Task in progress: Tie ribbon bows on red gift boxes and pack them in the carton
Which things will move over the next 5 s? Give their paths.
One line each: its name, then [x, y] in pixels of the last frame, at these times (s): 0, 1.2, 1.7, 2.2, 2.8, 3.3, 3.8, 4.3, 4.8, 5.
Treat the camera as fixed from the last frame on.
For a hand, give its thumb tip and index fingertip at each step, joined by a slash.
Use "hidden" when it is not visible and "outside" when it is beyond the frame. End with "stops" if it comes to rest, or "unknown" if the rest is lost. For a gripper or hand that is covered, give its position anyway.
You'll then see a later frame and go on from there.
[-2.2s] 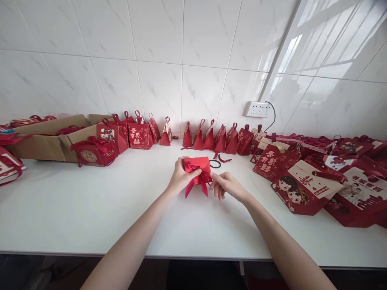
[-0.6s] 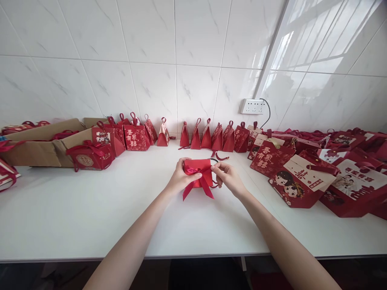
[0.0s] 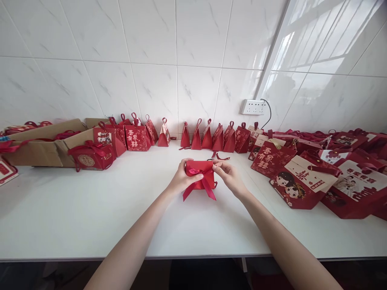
left hand: [203, 174]/[194, 162] [190, 164]/[188, 157] unknown
right hand: [213, 165]/[214, 171] [205, 189]/[209, 157] unknown

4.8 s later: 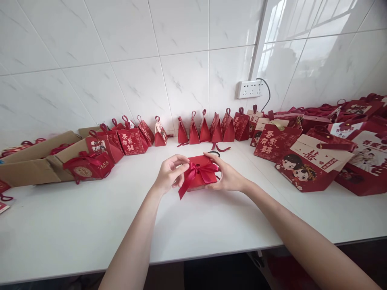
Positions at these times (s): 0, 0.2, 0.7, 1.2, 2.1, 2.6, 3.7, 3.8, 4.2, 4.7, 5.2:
red gift box with gold emblem and satin bow: [200, 172] [200, 172] [192, 169] [194, 170] [203, 172] stops
right hand: [207, 186]/[203, 153] [207, 187]/[202, 153] [203, 187]/[198, 150] [206, 189]/[200, 147] [215, 156]/[212, 166] [212, 161]/[220, 172] [215, 160]/[220, 169] stops

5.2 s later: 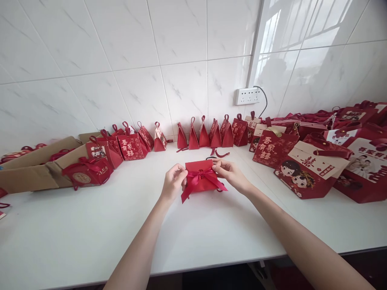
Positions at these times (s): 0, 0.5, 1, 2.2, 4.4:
left hand: [187, 172]/[184, 177] [188, 169]/[183, 178] [187, 171]/[183, 178] [209, 186]/[208, 190] unknown
right hand: [212, 165]/[218, 173] [212, 165]/[218, 173] [213, 168]/[218, 174] [203, 185]/[211, 154] unknown

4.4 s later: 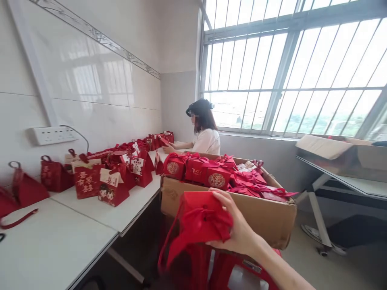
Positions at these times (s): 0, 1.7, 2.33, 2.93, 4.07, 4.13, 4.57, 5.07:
red gift box with gold emblem and satin bow: [203, 217] [242, 187] hidden hidden hidden hidden hidden hidden

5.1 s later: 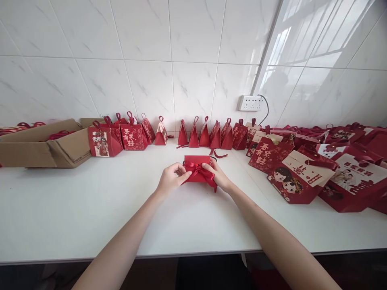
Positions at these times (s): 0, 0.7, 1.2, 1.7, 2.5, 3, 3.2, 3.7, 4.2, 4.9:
left hand: [190, 172]/[184, 176] [187, 166]/[181, 172] [195, 161]/[197, 167] unknown
right hand: [203, 162]/[202, 160] [204, 162]/[203, 157] [197, 177]/[209, 181] [201, 163]/[205, 170] [206, 162]/[210, 170] [209, 160]/[211, 165] [210, 158]/[212, 164] [209, 159]/[212, 166] [208, 160]/[209, 160] [194, 180]/[208, 149]

